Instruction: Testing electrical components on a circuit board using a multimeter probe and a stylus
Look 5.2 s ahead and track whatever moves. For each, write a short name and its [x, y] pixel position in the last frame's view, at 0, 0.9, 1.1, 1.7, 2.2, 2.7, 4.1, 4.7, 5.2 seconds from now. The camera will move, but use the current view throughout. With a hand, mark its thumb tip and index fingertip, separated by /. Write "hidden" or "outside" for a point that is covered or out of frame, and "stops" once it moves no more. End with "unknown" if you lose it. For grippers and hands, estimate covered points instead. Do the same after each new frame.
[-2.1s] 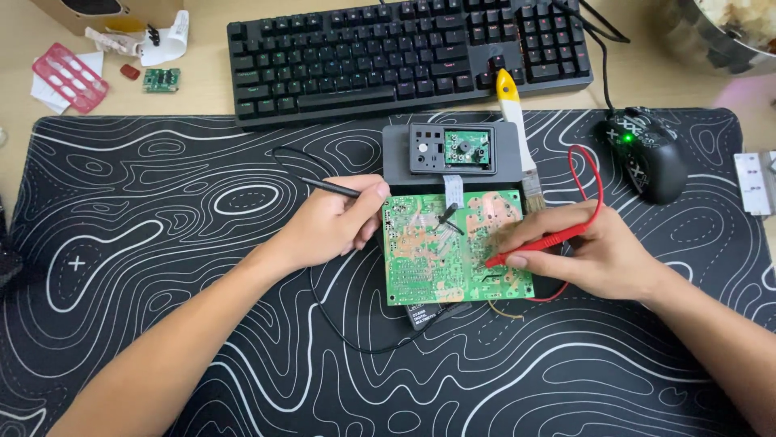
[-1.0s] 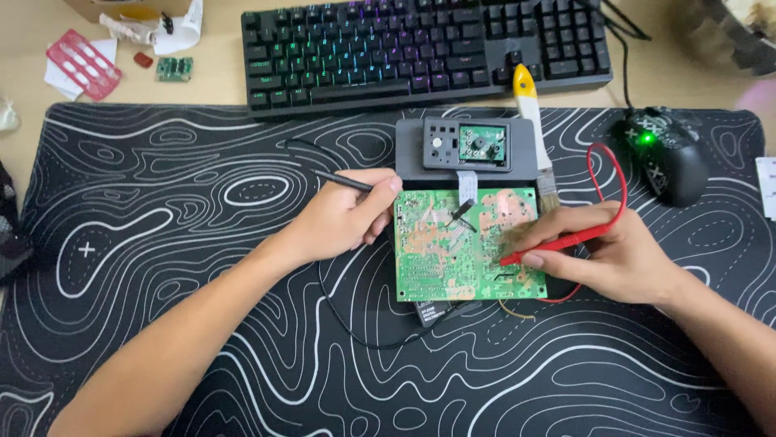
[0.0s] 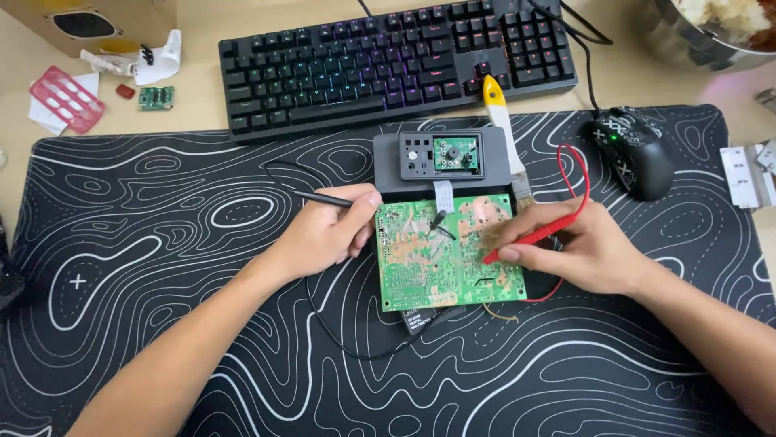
right hand: [504, 259]/[496, 249] [506, 250]/[499, 248] [506, 253]/[500, 249] [507, 248]/[502, 247] [503, 259]/[497, 255] [504, 263]/[493, 245] [505, 263]/[494, 250] [503, 267]/[496, 266] [502, 263]/[494, 257]

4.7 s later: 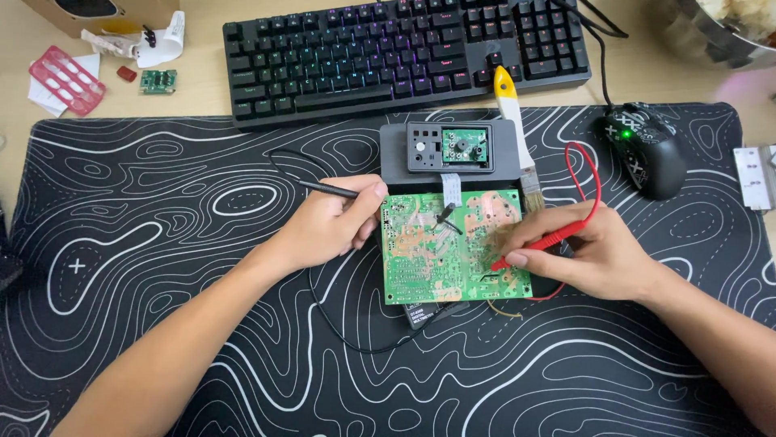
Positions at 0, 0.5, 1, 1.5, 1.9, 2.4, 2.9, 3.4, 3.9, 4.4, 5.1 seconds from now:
right hand: [511, 262]/[504, 261] [510, 259]/[502, 252] [511, 259]/[500, 253] [509, 258]/[499, 254] [511, 256]/[500, 251] [511, 257]/[499, 250] [511, 257]/[500, 252] [514, 248]/[511, 253] stops

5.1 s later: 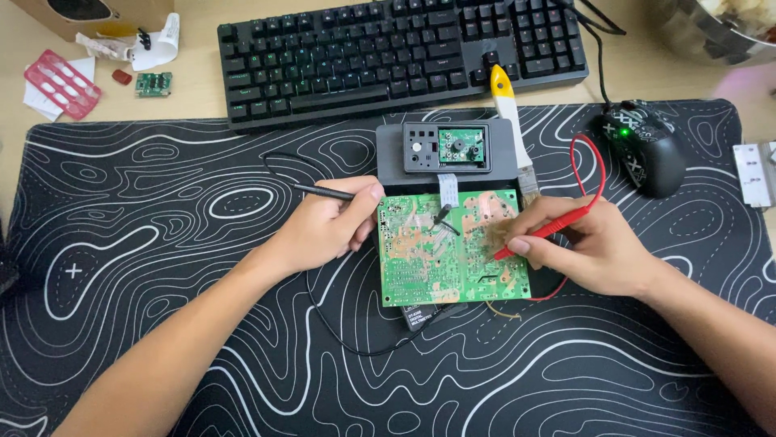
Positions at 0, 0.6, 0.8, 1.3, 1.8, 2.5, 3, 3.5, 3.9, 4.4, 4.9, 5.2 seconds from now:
red multimeter probe: [541, 233] [541, 232] [540, 231] [540, 233] [540, 232] [540, 233] [540, 234] [541, 231] [540, 233] [535, 247] [511, 269] [504, 279]
right hand: [513, 244]/[511, 248] [514, 243]/[511, 248] [514, 243]/[511, 248] [514, 242]/[511, 247] [514, 242]/[510, 247] [513, 247]/[511, 248] [514, 245]/[509, 247] [516, 240]/[510, 246] [515, 243]/[508, 245] [506, 272]/[494, 256] [484, 286]/[473, 263] [486, 289]/[464, 269]

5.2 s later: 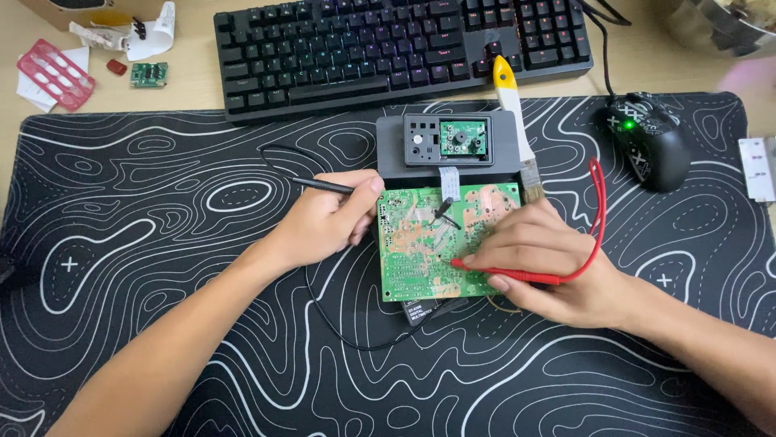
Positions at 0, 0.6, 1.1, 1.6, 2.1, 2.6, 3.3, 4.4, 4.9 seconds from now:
red multimeter probe: [507, 273] [494, 267] [493, 256] [506, 238] [507, 235] [508, 235] [512, 231] [511, 231] [512, 238]
right hand: [488, 283]/[466, 263] [481, 275]/[457, 255] [481, 262]/[457, 240] [495, 245]/[471, 223] [495, 243]/[473, 221] [496, 240]/[474, 220] [499, 238]/[479, 218] [499, 238]/[479, 218] [499, 245]/[477, 224]

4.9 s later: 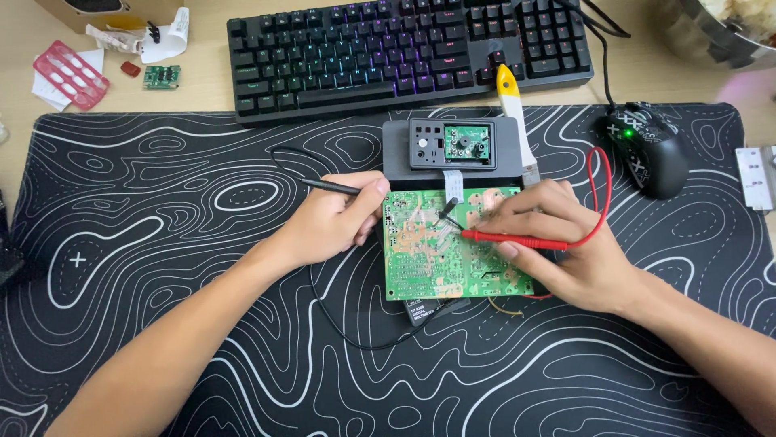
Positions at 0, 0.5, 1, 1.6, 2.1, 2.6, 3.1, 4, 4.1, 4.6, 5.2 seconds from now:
red multimeter probe: [514, 240] [518, 247] [519, 240] [521, 253] [503, 271] [495, 273] [494, 273] [490, 276] [489, 279] [483, 276] [483, 273]
right hand: [502, 246]/[481, 226] [504, 252]/[486, 237] [505, 245]/[486, 230] [503, 258]/[489, 247] [489, 281]/[472, 264] [483, 281]/[462, 262] [482, 278]/[460, 259] [479, 283]/[455, 264] [481, 286]/[454, 270] [477, 285]/[450, 265] [476, 282]/[450, 259]

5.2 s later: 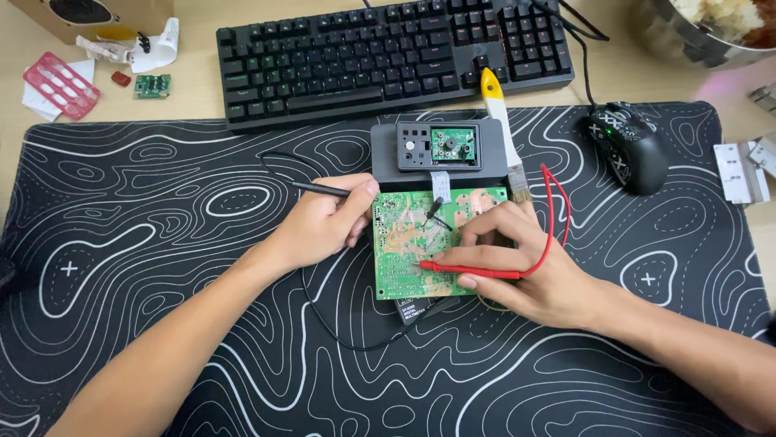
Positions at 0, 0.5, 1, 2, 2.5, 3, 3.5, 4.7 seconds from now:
red multimeter probe: [470, 271] [475, 267] [480, 262] [490, 240] [503, 235] [503, 237] [506, 239] [523, 247]
right hand: [463, 279]/[438, 258] [466, 273]/[444, 256] [471, 269]/[448, 251] [481, 245]/[459, 228] [488, 237]/[467, 226] [489, 240]/[467, 229] [492, 242]/[473, 232] [506, 246]/[487, 255]

